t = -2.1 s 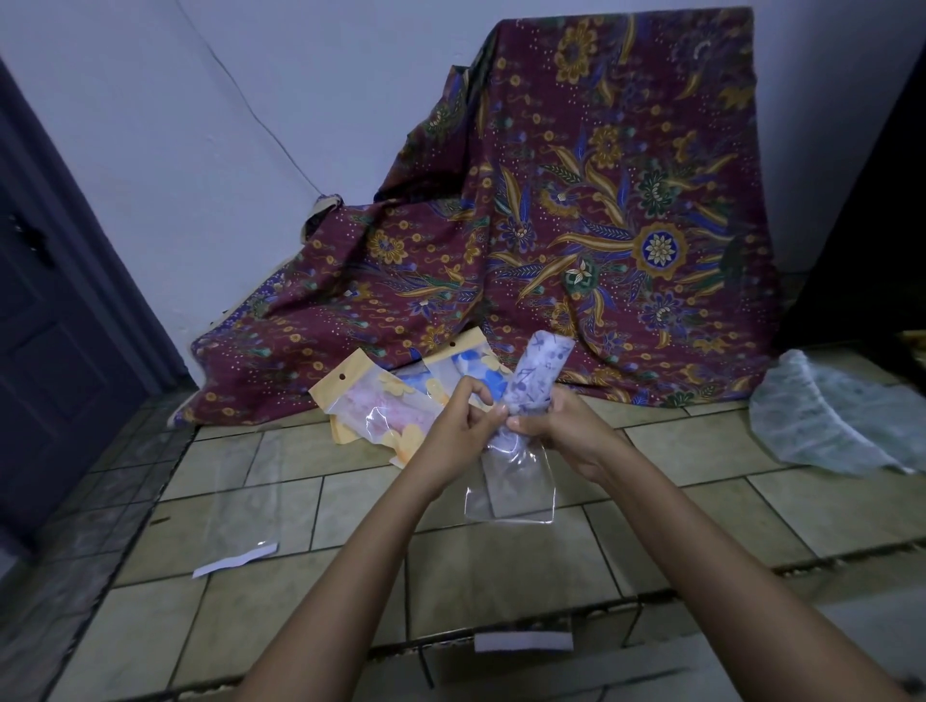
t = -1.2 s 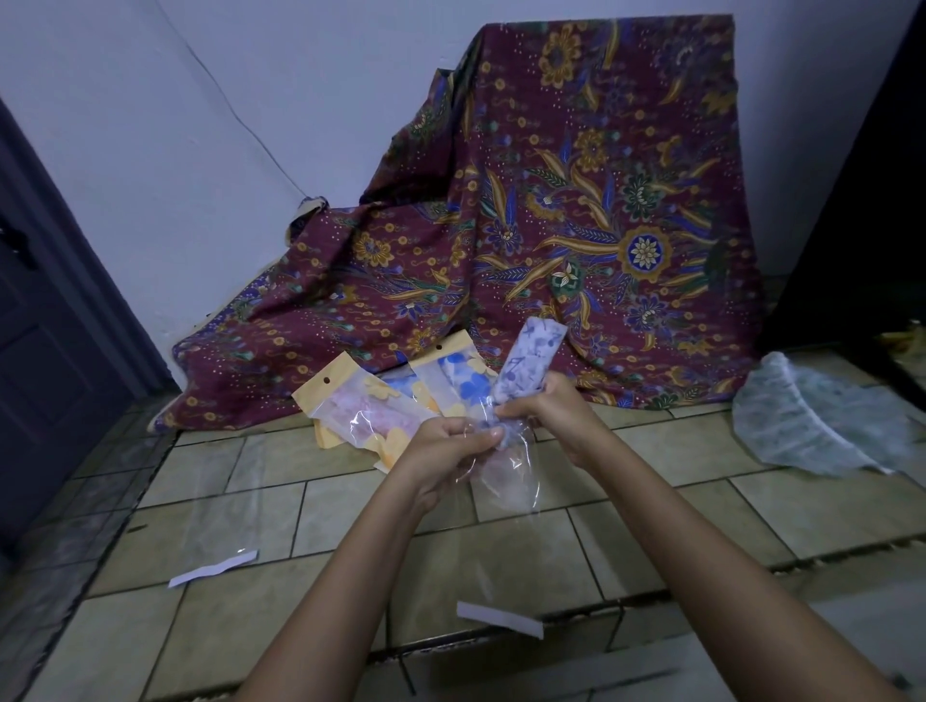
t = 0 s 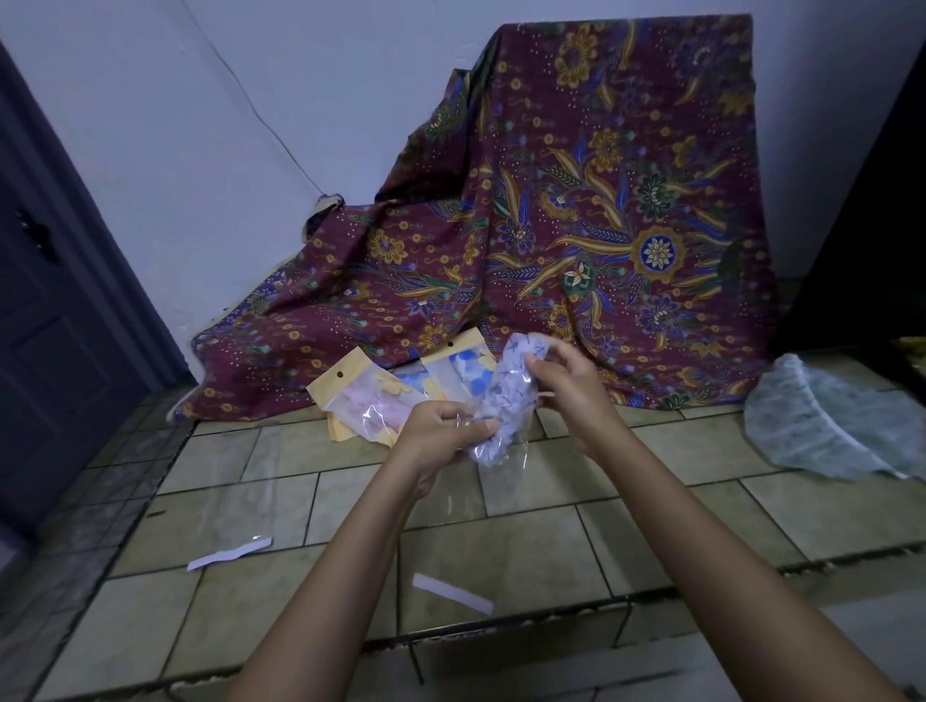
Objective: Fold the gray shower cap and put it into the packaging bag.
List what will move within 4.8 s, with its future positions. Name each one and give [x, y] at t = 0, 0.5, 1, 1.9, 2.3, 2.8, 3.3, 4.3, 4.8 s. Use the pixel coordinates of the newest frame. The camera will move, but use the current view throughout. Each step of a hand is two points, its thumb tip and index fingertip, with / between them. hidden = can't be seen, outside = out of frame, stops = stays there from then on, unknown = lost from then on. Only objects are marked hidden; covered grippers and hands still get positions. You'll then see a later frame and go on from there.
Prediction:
gray floral shower cap: [509, 397] [502, 443] [500, 517] [513, 437] [490, 450] [486, 440] [492, 442] [501, 410] [449, 408]
clear packaging bag with white strip: [470, 492] [487, 511] [497, 517] [515, 441] [490, 452] [486, 439] [492, 442] [502, 405] [451, 406]
left hand: [500, 427]/[495, 418] [505, 427]/[499, 419] [497, 411]/[496, 407] [483, 460]/[492, 454] [480, 488]/[485, 498] [480, 484]/[463, 461] [487, 484]/[491, 477] [469, 449]/[464, 449] [460, 470]/[466, 471]
right hand: [523, 354]/[518, 344] [524, 369]/[521, 386] [505, 361]/[479, 377] [517, 459]/[516, 448] [513, 476]/[534, 505] [512, 475]/[531, 487] [514, 468]/[528, 472] [509, 439]/[500, 430] [546, 447]/[536, 441]

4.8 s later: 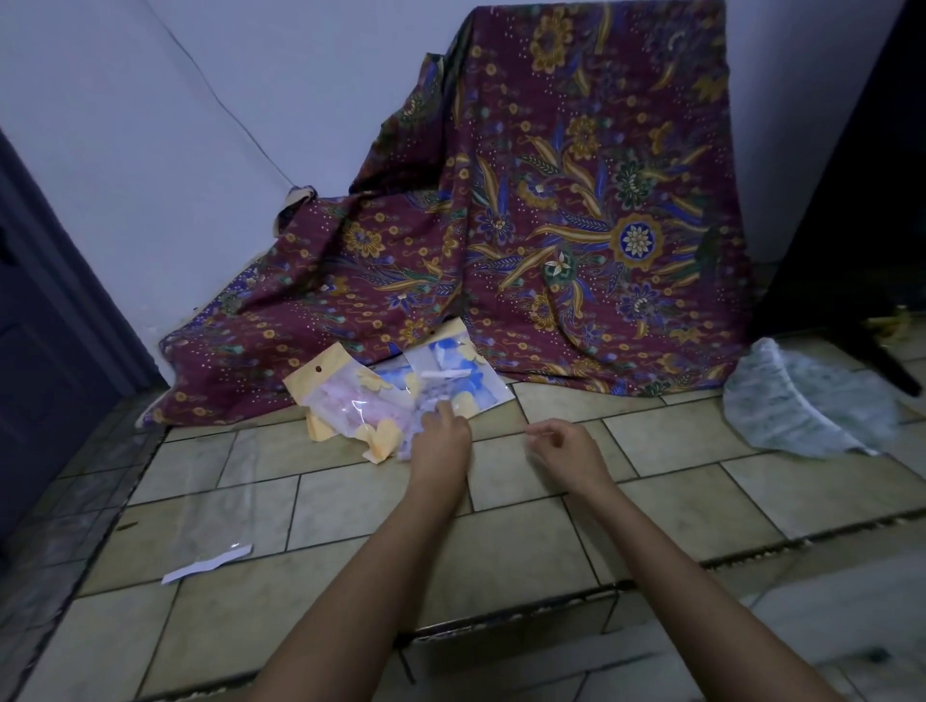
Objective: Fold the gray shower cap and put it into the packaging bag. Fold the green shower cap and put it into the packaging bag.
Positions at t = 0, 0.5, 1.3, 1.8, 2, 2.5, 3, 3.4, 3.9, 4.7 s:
gray floral shower cap: [430, 408] [431, 404] [431, 383] stops
clear packaging bag with white strip: [431, 407] [433, 403] [437, 377] stops
green patterned shower cap: [807, 402] [807, 402] [688, 407] [525, 411] [505, 404] [497, 401] [507, 396] [521, 396] [478, 363] [444, 366]
left hand: [446, 466]/[452, 467] [450, 437]/[436, 416] [475, 443]/[450, 416] [501, 447]/[501, 417] [477, 418]/[473, 398] [449, 380]/[460, 371] [474, 363]/[491, 378] [443, 369]/[457, 381] [451, 352]/[429, 331] [420, 379]/[389, 363]
right hand: [532, 439]/[522, 434] [706, 425]/[740, 390] [634, 445]/[664, 428] [545, 410]/[547, 412] [516, 397]/[545, 406] [547, 359]/[563, 364] [558, 346]/[544, 343] [567, 333]/[557, 346] [480, 410]/[488, 402] [490, 358]/[482, 319]

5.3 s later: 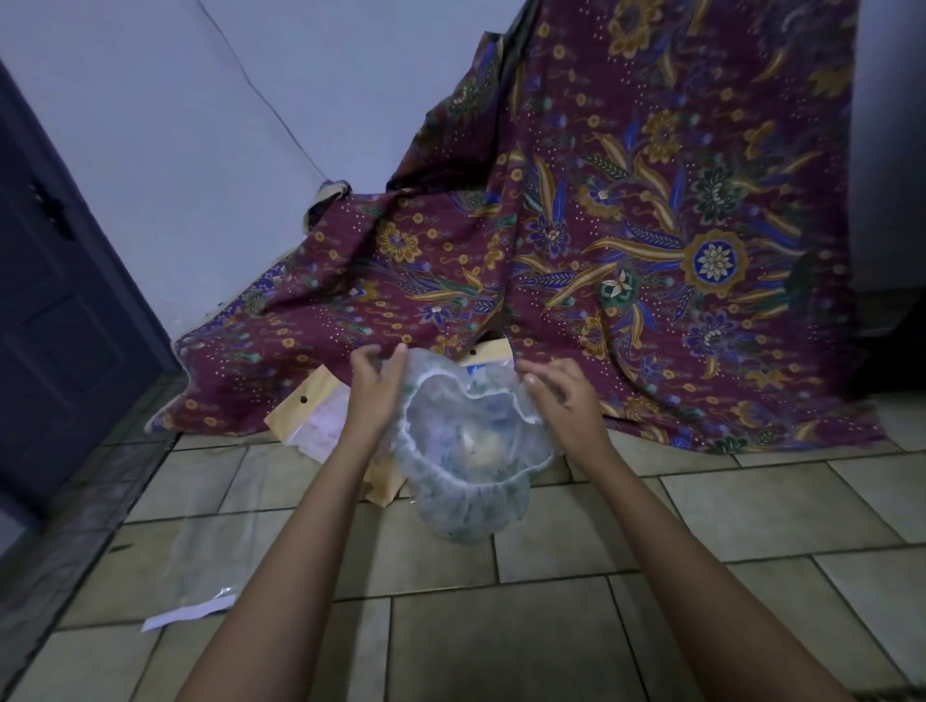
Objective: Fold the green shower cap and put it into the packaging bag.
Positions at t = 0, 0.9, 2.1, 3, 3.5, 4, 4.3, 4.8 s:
green patterned shower cap: [469, 441] [465, 409] [507, 492] [509, 545] [513, 526] [492, 543] [472, 548] [471, 562]
left hand: [400, 343]/[385, 350] [383, 400]/[371, 389] [476, 488]/[457, 468] [510, 501]/[514, 433] [498, 485]/[497, 444] [438, 524]/[435, 461] [444, 525]/[437, 460] [444, 529]/[419, 474]
right hand: [526, 375]/[518, 365] [537, 406]/[539, 434] [495, 468]/[499, 416] [528, 502]/[514, 444] [519, 540]/[532, 476] [483, 479]/[497, 425] [479, 521]/[491, 456] [456, 633]/[474, 525]

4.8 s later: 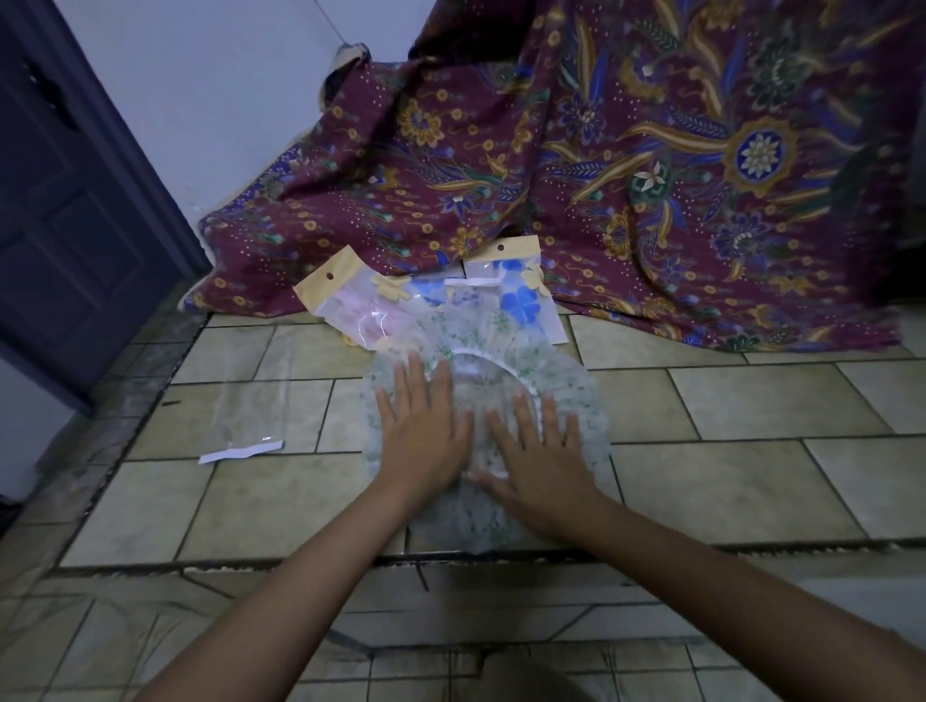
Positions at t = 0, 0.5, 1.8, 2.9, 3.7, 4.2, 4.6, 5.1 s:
green patterned shower cap: [485, 426] [474, 423] [535, 396] [540, 412] [597, 379] [609, 390] [619, 400] [628, 401]
left hand: [461, 398]/[439, 351] [446, 405]/[447, 354] [414, 390]/[411, 411] [537, 383]/[529, 341] [567, 408]/[534, 359] [609, 441]/[561, 414] [608, 480]/[607, 437] [682, 504]/[646, 479]
right hand: [471, 471]/[488, 398] [497, 428]/[499, 366] [643, 385]/[667, 425] [549, 400]/[552, 355] [573, 445]/[578, 377] [661, 514]/[616, 431] [658, 506]/[624, 436] [703, 489]/[677, 481]

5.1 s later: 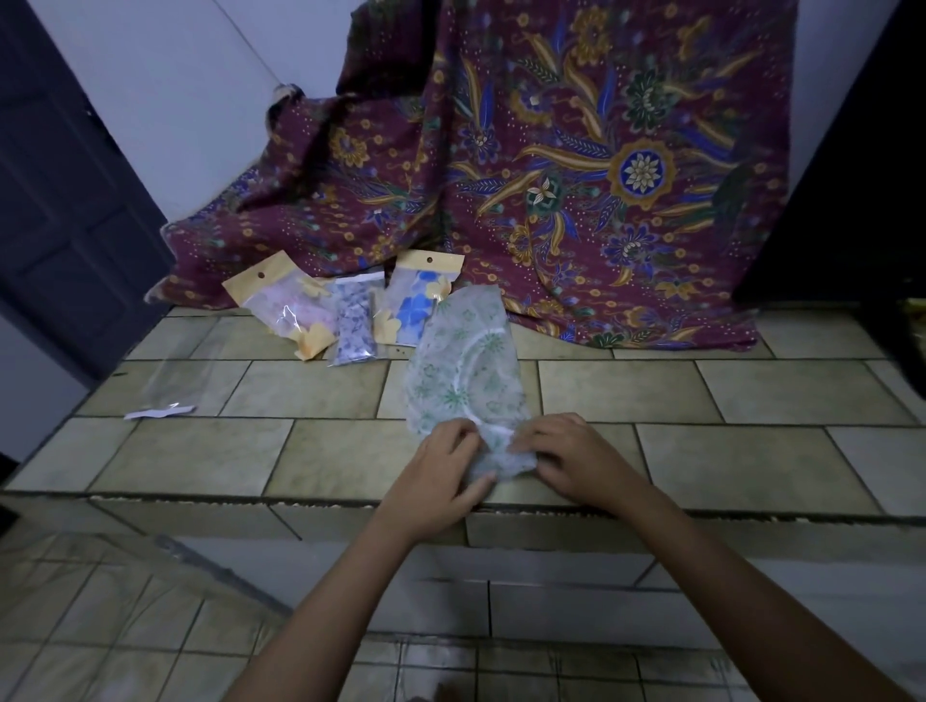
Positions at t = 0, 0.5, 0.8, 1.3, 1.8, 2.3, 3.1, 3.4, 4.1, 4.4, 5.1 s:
green patterned shower cap: [466, 381] [465, 377] [461, 376] [452, 378] [450, 378] [470, 379] [483, 399] [488, 392] stops
left hand: [494, 468]/[481, 450] [458, 423]/[454, 429] [461, 430]/[452, 430] [461, 428]/[451, 422] [442, 433]/[437, 438] [473, 441]/[472, 427] [465, 430]/[456, 452] [470, 447]/[480, 429] [473, 410]/[461, 412] [455, 466]/[458, 447] [469, 435]/[458, 420]
right hand: [523, 459]/[508, 453] [517, 414]/[518, 401] [518, 422]/[510, 412] [513, 433]/[494, 406] [498, 454]/[496, 429] [507, 419]/[501, 415] [530, 445]/[531, 450] [527, 464]/[522, 444] [520, 411]/[517, 418] [521, 417]/[521, 406] [528, 406]/[537, 401]

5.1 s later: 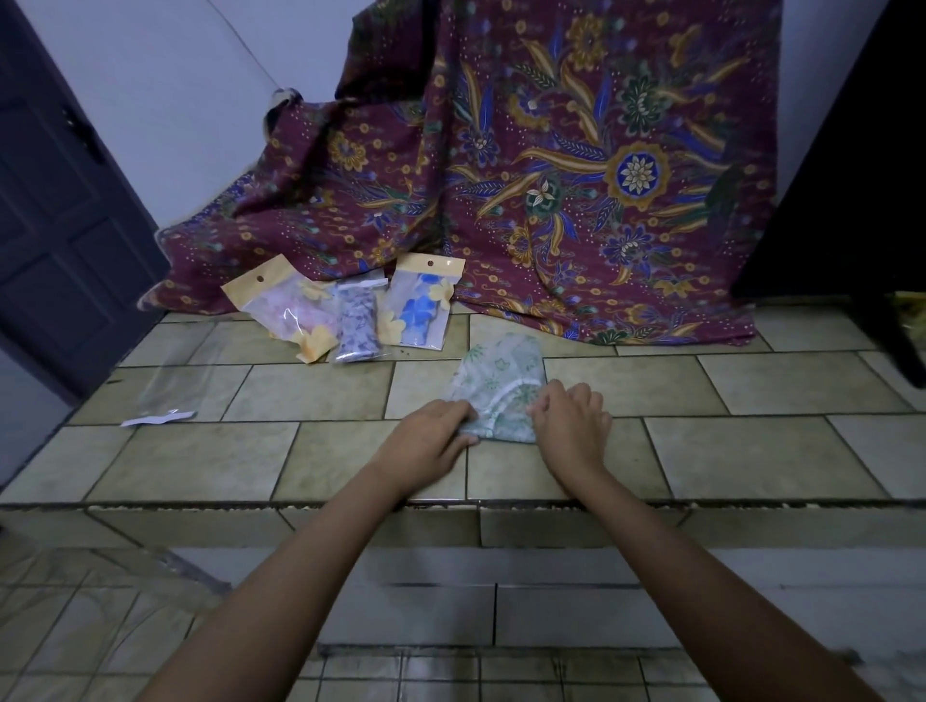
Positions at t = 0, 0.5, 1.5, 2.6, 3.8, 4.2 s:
green patterned shower cap: [499, 391] [505, 386] [518, 378] [514, 364] [432, 375] [367, 379]
left hand: [480, 433]/[467, 418] [476, 385]/[472, 378] [495, 377]/[483, 371] [487, 355]/[494, 342] [372, 355]/[355, 322] [227, 399]/[193, 382]
right hand: [537, 402]/[545, 397] [526, 385]/[523, 386] [531, 383]/[533, 377] [527, 356]/[532, 355] [470, 379]/[448, 343] [408, 381]/[383, 346]

